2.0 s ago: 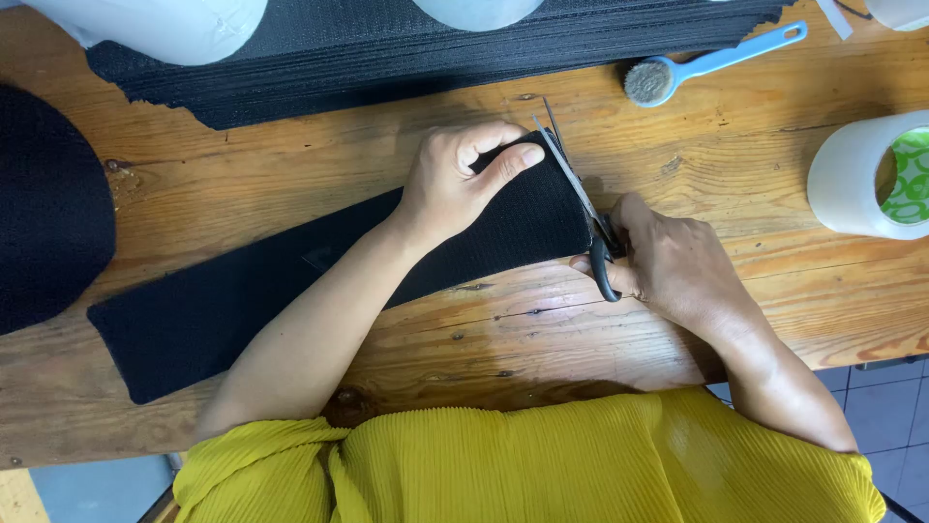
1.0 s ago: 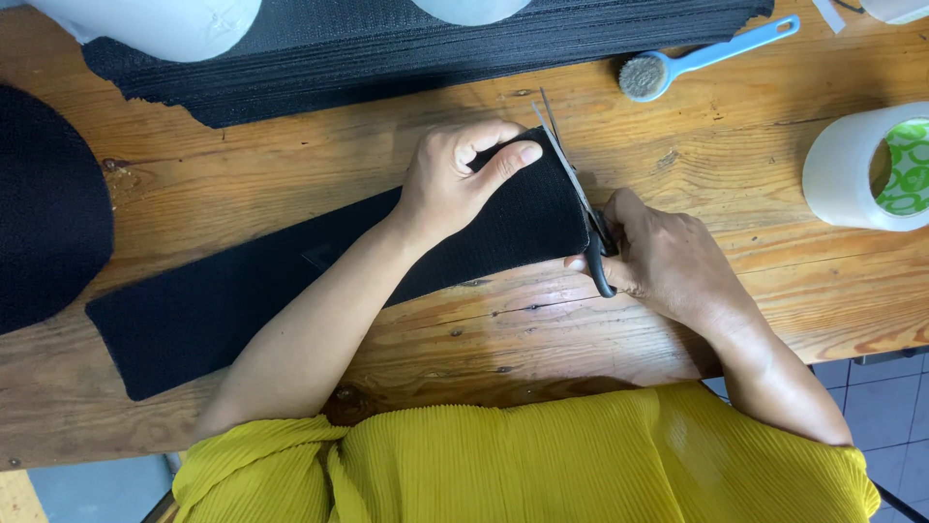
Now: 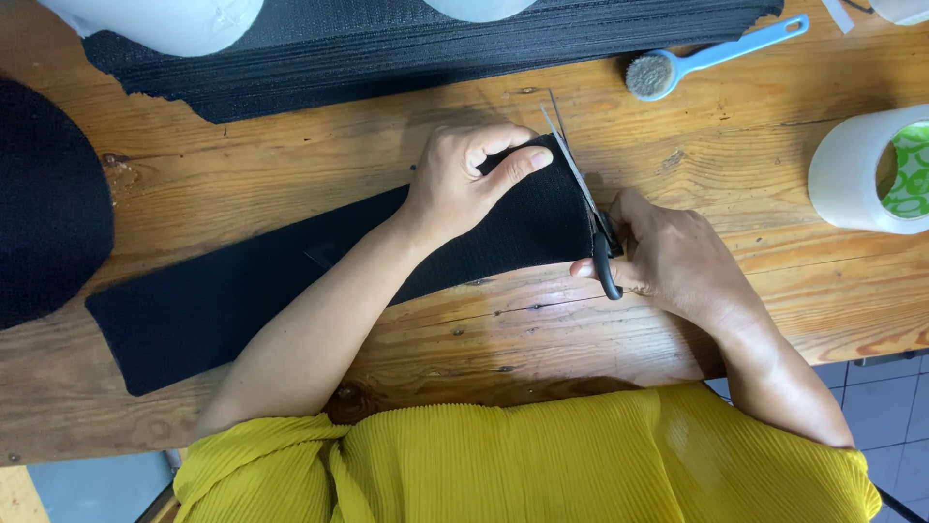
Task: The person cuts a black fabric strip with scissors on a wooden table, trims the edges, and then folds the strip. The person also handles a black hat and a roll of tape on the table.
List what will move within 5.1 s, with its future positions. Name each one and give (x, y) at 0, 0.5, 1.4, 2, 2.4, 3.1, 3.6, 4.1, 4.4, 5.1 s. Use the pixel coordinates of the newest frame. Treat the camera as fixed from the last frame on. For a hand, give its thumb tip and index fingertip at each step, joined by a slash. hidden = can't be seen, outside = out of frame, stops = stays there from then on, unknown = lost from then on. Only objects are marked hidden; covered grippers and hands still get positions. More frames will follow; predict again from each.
black-handled scissors: (594, 212) (592, 212) (594, 212) (597, 215) (595, 220) (592, 219) (591, 215) (594, 213) (597, 208) (610, 198)
left hand: (546, 151)/(542, 163) (547, 153)/(542, 165) (551, 151)/(536, 171) (554, 168)/(542, 174) (555, 170)/(543, 174) (552, 169)/(549, 170) (553, 168)/(549, 169) (554, 169)/(540, 178) (551, 156)/(528, 181) (548, 161)/(511, 180)

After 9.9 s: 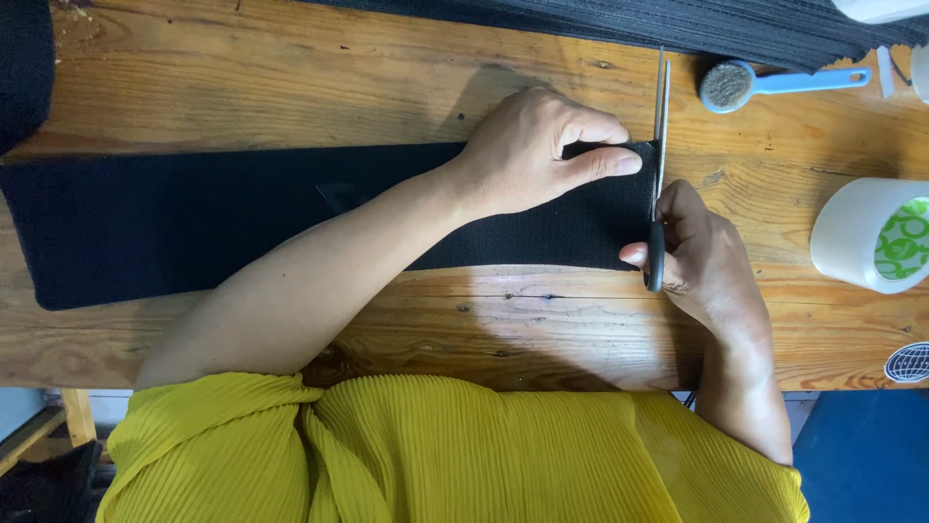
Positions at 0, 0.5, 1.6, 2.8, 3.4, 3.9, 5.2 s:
black fabric strip with embossed logo: (338, 200) (338, 199) (343, 202) (357, 199) (363, 202) (367, 203) (358, 199)
black-handled scissors: (659, 192) (660, 192) (781, 179) (693, 195) (696, 174) (667, 162) (720, 200)
left hand: (639, 158)/(576, 163) (639, 162)/(581, 165) (643, 164)/(593, 177) (641, 173)/(622, 176) (642, 168)/(621, 172) (651, 161)/(614, 183) (658, 152)/(601, 168)
right hand: (625, 251)/(662, 232) (621, 248)/(665, 234) (708, 245)/(723, 187) (669, 249)/(689, 219) (662, 228)/(674, 209) (628, 219)/(644, 196) (624, 216)/(657, 190)

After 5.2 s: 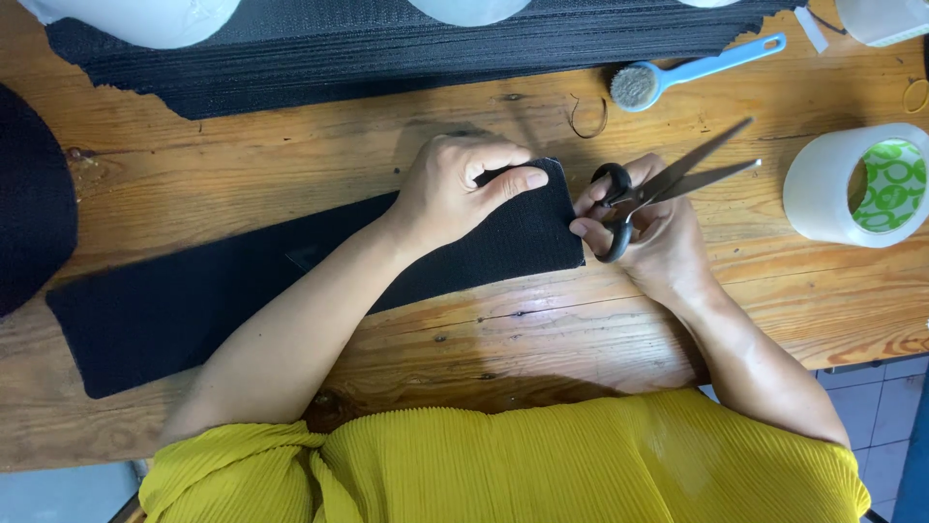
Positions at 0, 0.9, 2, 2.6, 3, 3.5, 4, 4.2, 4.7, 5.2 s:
black-handled scissors: (653, 190) (624, 208) (665, 178) (608, 196) (598, 196) (598, 193) (597, 192) (594, 192) (596, 192) (604, 180)
left hand: (550, 165)/(511, 189) (544, 148)/(518, 177) (490, 125)/(498, 135) (545, 179)/(551, 162) (542, 179)/(541, 165) (546, 183)/(545, 175) (544, 184)/(545, 177) (545, 185)/(543, 178) (545, 185)/(539, 180) (545, 185)/(531, 190)
right hand: (569, 224)/(593, 193) (560, 203)/(589, 186) (586, 209)/(615, 184) (609, 258)/(645, 209) (604, 254)/(634, 196) (614, 242)/(636, 195) (602, 251)/(632, 200) (604, 248)/(628, 201) (601, 250)/(634, 201) (611, 239)/(635, 193)

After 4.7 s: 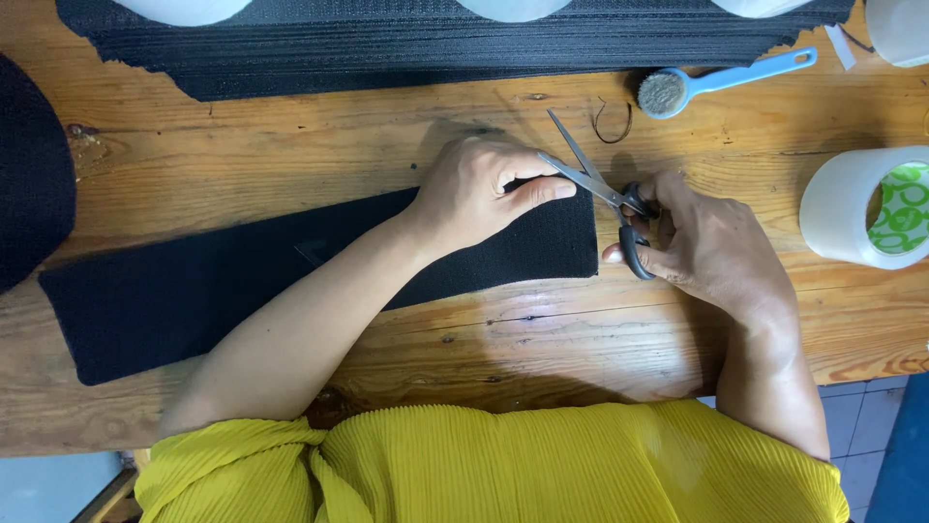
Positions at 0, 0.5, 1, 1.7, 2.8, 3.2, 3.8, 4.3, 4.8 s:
black fabric strip with embossed logo: (319, 253) (318, 255) (315, 259) (317, 258) (325, 242) (487, 234) (538, 178) (537, 161) (541, 158)
black-handled scissors: (613, 198) (623, 187) (649, 161) (669, 178) (678, 234) stops
left hand: (569, 190)/(561, 184) (570, 190)/(553, 194) (574, 188)/(548, 191) (576, 190)/(553, 196) (573, 190)/(576, 154) (465, 228)/(479, 167) (286, 247)/(286, 211) (262, 211)/(230, 214) (269, 211)/(225, 217)
right hand: (616, 257)/(652, 209) (627, 246)/(654, 201) (681, 207)/(716, 170) (696, 238)/(731, 180) (586, 180)/(599, 199) (753, 129)/(810, 183) (833, 92)/(838, 127) (847, 103)/(848, 131) (848, 93)/(855, 127)

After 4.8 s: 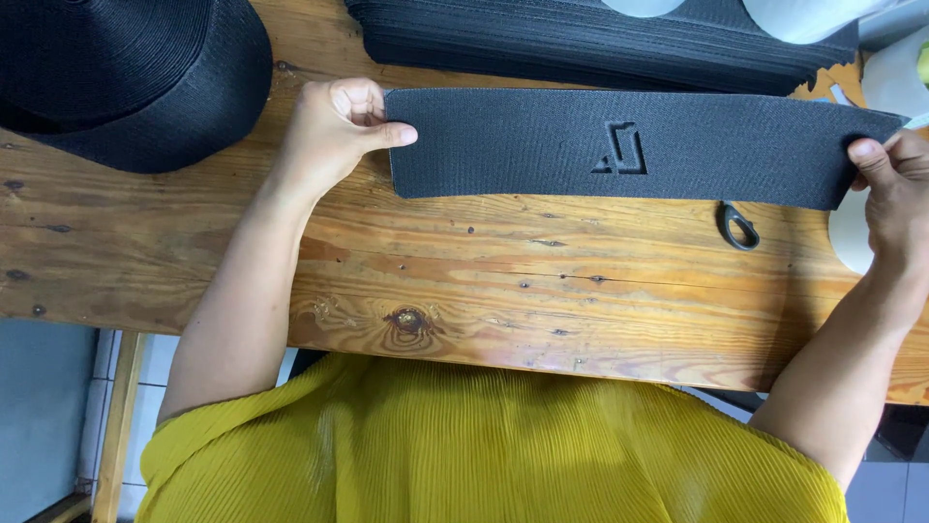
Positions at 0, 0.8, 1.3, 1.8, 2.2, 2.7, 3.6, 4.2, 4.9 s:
black fabric strip with embossed logo: (621, 145) (623, 145) (621, 145) (621, 137) (608, 150) (567, 164) (558, 153) (557, 153) (622, 251)
left hand: (416, 136)/(388, 129) (416, 132)/(387, 130) (412, 120)/(379, 116) (405, 96)/(408, 66) (389, 91)/(389, 76) (360, 84)/(349, 74) (349, 79)/(311, 98) (347, 78)/(309, 95) (443, 109)/(415, 122)
right hand: (857, 140)/(866, 169) (859, 138)/(866, 169) (866, 145)/(878, 172) (868, 146)/(875, 174) (834, 172)/(846, 205) (790, 219)/(807, 248) (779, 196)/(796, 233) (771, 196)/(789, 231) (615, 165)/(618, 99)

